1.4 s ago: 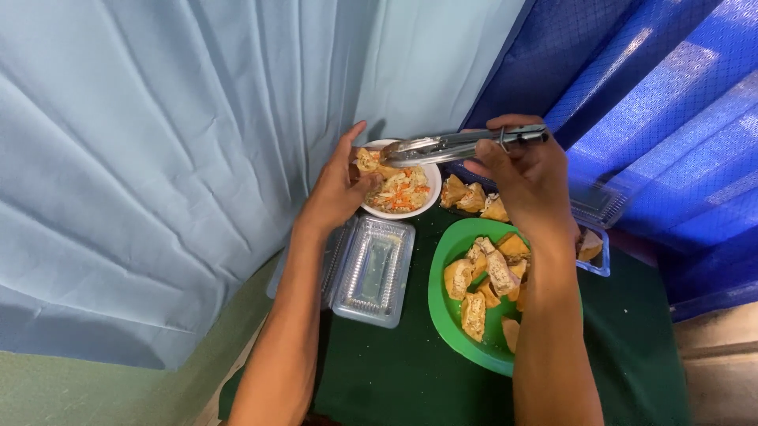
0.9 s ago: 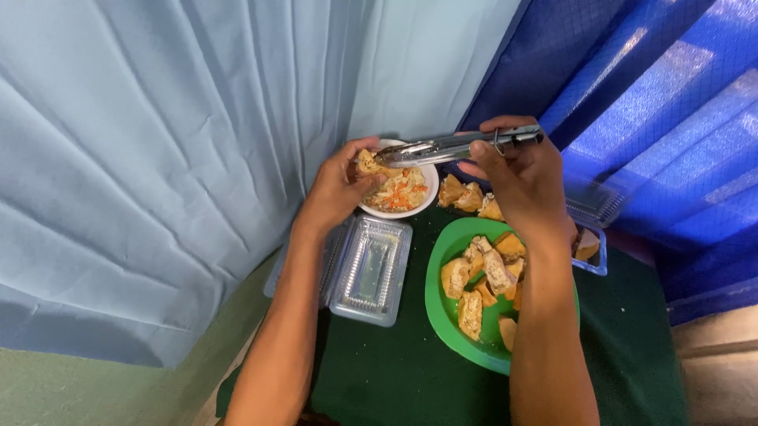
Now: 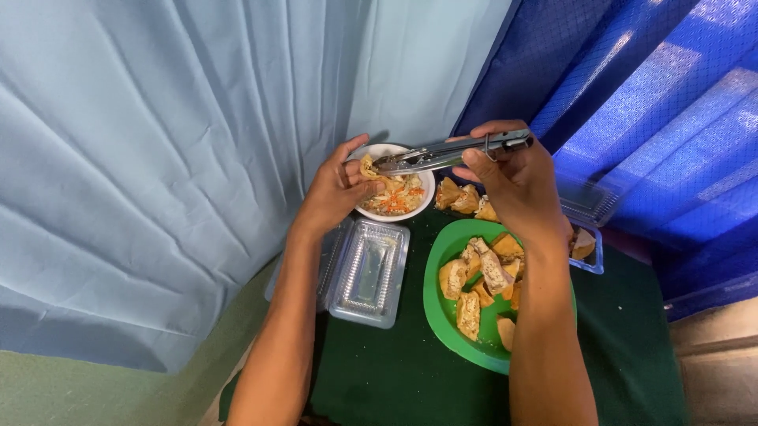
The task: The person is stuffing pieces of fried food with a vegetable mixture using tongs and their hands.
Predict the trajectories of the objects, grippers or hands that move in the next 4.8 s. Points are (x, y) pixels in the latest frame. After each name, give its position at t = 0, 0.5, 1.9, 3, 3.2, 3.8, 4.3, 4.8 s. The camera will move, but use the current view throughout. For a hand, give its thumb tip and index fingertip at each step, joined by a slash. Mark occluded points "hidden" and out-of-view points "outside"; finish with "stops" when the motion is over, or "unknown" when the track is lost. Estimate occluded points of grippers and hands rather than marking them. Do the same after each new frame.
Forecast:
left hand: (388, 189)/(368, 137) (380, 189)/(362, 140) (381, 187)/(362, 139) (378, 186)/(364, 138) (378, 189)/(365, 137) (381, 192)/(375, 151) (382, 193)/(372, 158) (382, 191)/(377, 145)

